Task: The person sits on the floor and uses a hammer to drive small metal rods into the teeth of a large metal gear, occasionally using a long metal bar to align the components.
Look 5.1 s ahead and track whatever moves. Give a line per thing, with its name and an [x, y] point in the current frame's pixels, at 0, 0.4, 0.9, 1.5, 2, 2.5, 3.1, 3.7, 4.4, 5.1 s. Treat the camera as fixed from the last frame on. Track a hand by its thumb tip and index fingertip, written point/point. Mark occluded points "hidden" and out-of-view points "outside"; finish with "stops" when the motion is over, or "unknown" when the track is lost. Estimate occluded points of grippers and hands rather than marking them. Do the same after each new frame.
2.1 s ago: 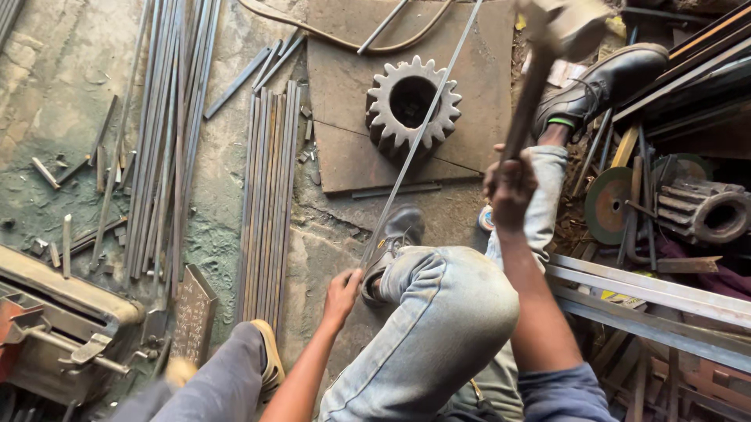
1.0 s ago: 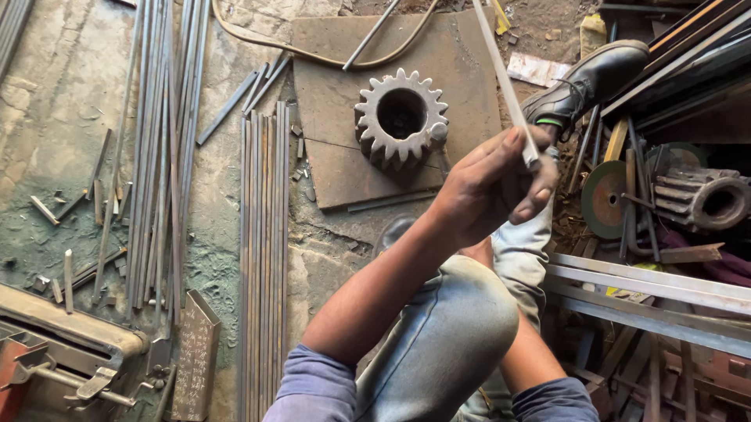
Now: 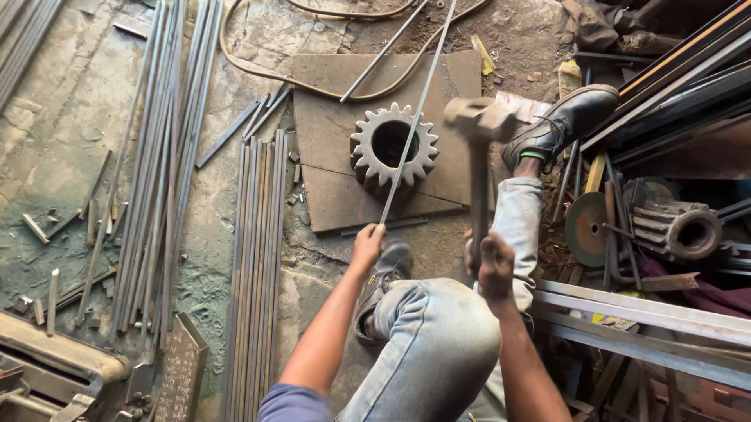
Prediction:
ball-peen hammer: [479, 173] [432, 187] [441, 208] [433, 177] [445, 206] [455, 155] [440, 201] [437, 179] [445, 200] [433, 159]
long square metal rod: [418, 117] [419, 117] [418, 136] [490, 123] [407, 140] [396, 185] [414, 187] [497, 177] [409, 175] [400, 164]
left hand: [382, 227]/[385, 236] [388, 218]/[387, 229] [391, 241]/[396, 255] [491, 160]/[520, 179] [380, 239]/[379, 251] [356, 299]/[363, 309] [399, 247]/[409, 263] [493, 195]/[518, 216] [398, 231]/[398, 244] [366, 273]/[362, 275]
right hand: [489, 241]/[468, 239] [448, 221]/[448, 221] [454, 247]/[455, 258] [445, 257]/[453, 260] [458, 255]/[452, 264] [454, 209]/[449, 218] [452, 241]/[456, 251] [457, 243]/[456, 256] [457, 243]/[449, 263] [450, 202]/[451, 214]

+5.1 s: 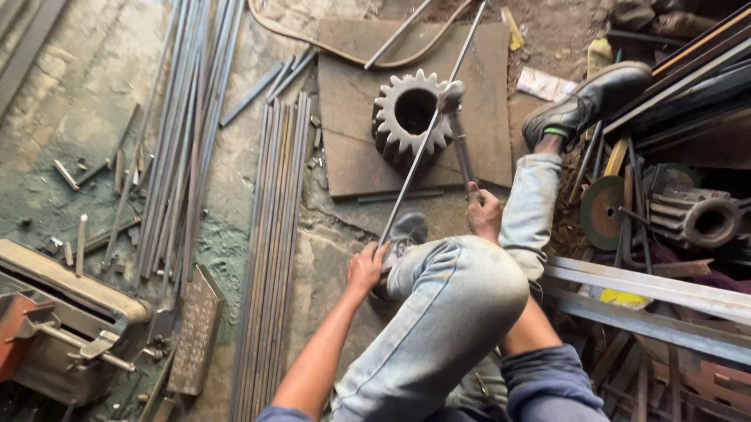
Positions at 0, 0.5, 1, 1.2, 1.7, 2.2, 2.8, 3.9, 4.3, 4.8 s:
ball-peen hammer: [459, 138] [464, 147] [467, 185] [466, 194] hidden hidden [487, 188] [496, 198] [497, 206] hidden
long square metal rod: [425, 143] [415, 181] [422, 146] [439, 122] [448, 116] [453, 127] [438, 105] [465, 84] [549, 70] [575, 56]
left hand: [383, 249]/[378, 251] [367, 297]/[362, 299] [404, 221]/[403, 212] [415, 202]/[415, 199] [400, 214]/[405, 216] [407, 218]/[394, 198] [390, 209]/[386, 205] [410, 186]/[409, 203] [524, 128]/[552, 132] [567, 85]/[589, 109]
right hand: [473, 183]/[473, 196] [474, 192]/[474, 205] [469, 235]/[469, 247] [469, 235]/[461, 243] [475, 235]/[475, 227] [493, 226]/[490, 217] [485, 187]/[502, 183] [502, 208]/[502, 191] [501, 210]/[510, 209] [499, 212]/[504, 209]

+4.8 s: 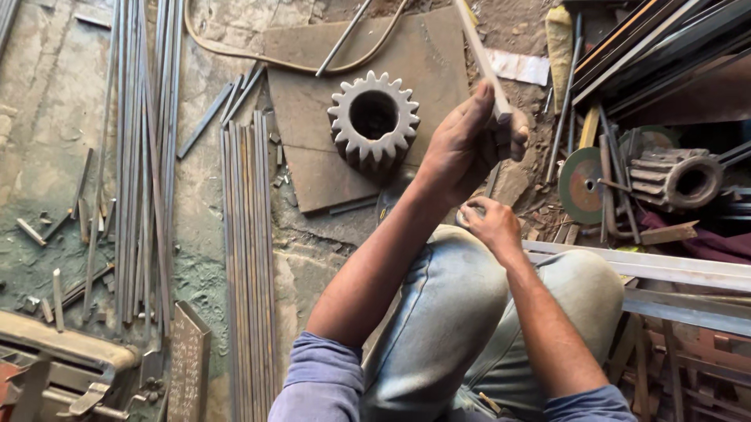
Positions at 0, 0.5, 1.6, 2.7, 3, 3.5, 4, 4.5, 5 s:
ball-peen hammer: hidden hidden [443, 202] [428, 134] [426, 109] [476, 43] [426, 57] [444, 139] [454, 188]
long square metal rod: [481, 59] [474, 57] [399, 128] [386, 125] [379, 139] [348, 236] [355, 230] [352, 222] [136, 161]
left hand: [479, 88]/[506, 107] [477, 69]/[498, 112] [362, 251]/[356, 263] [356, 211]/[358, 214] [351, 230]/[352, 233] [328, 297]/[322, 293] [328, 308]/[332, 314] [327, 302]/[329, 310] [184, 232]/[195, 186]
right hand: [462, 208]/[469, 204] [450, 224]/[460, 215] [457, 215]/[453, 216] [438, 180]/[439, 190] [444, 167]/[442, 183] [465, 110]/[453, 123] [445, 114]/[439, 132] [456, 177]/[465, 188] [473, 216]/[475, 217]

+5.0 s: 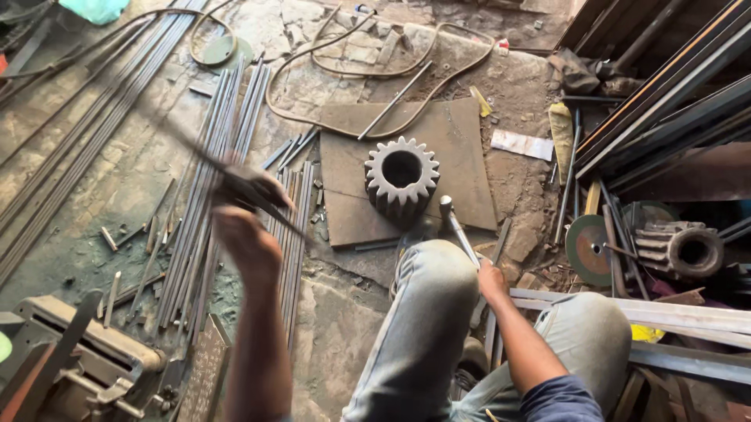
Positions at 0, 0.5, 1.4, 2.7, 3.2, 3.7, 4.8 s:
ball-peen hammer: [460, 234] [457, 234] hidden [469, 187] [427, 177] [432, 167] [456, 189]
long square metal rod: [211, 162] [341, 180] [447, 148] [383, 188] [364, 269] [360, 283] [347, 226]
left hand: [233, 215]/[245, 187] [348, 179]/[356, 171] [452, 178]/[478, 187] [354, 281]/[353, 283] [335, 347]/[332, 345] [327, 370]/[324, 368] [332, 343]/[335, 352]
right hand: [477, 262]/[479, 263] [478, 255]/[477, 267] [465, 262]/[460, 272] [478, 236]/[470, 246] [448, 205]/[448, 224] [449, 196]/[448, 214] [455, 234]/[466, 251]

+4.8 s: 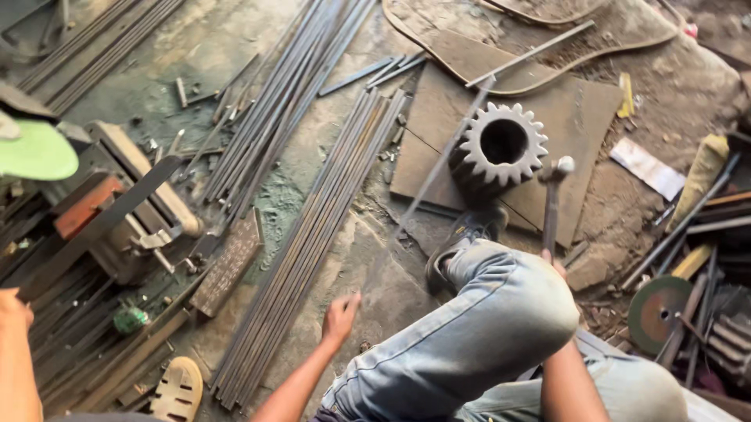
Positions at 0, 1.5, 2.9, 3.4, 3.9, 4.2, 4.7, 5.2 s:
ball-peen hammer: [553, 209] [549, 225] [547, 224] [551, 231] [547, 230] [543, 230] [550, 228] [559, 240]
long square metal rod: [420, 193] [301, 249] [308, 213] [323, 199] hidden hidden hidden hidden
left hand: [358, 296]/[356, 303] [297, 251]/[272, 243] [287, 244]/[279, 242] [317, 238]/[308, 243] [341, 256]/[329, 237] [362, 264]/[341, 239] [324, 163]/[303, 146] [277, 91]/[201, 23]
right hand: [526, 254]/[528, 275] [560, 265]/[565, 261] [551, 247]/[566, 245] [558, 252]/[575, 243] [551, 263]/[563, 253] [533, 269]/[538, 258] [529, 256]/[539, 253] [542, 253]/[548, 256]

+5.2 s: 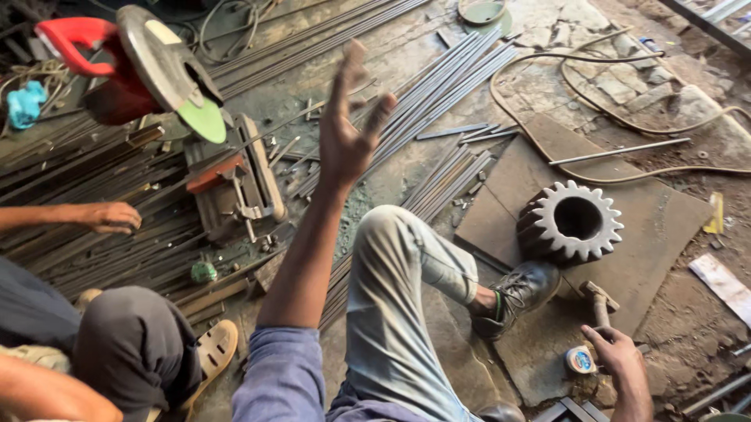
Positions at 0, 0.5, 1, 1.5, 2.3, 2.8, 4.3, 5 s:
ball-peen hammer: [602, 316] [594, 306] [606, 294] [617, 299] [600, 302] [596, 308] [592, 301] [593, 301]
small metal piece: hidden hidden hidden hidden [551, 239] [514, 262] hidden hidden
left hand: [394, 103]/[357, 50] [537, 244]/[536, 229] [544, 216]/[546, 209] [540, 206]/[538, 207] [549, 247]/[549, 242] [501, 253]/[509, 256] [513, 304]/[506, 275] [601, 375]/[613, 351]
right hand: [581, 324]/[588, 331] [596, 330]/[606, 321] [599, 320]/[605, 310] [603, 322]/[607, 313] [599, 315]/[608, 304] [600, 326]/[604, 314] [592, 321]/[592, 309] [597, 316]/[603, 309]

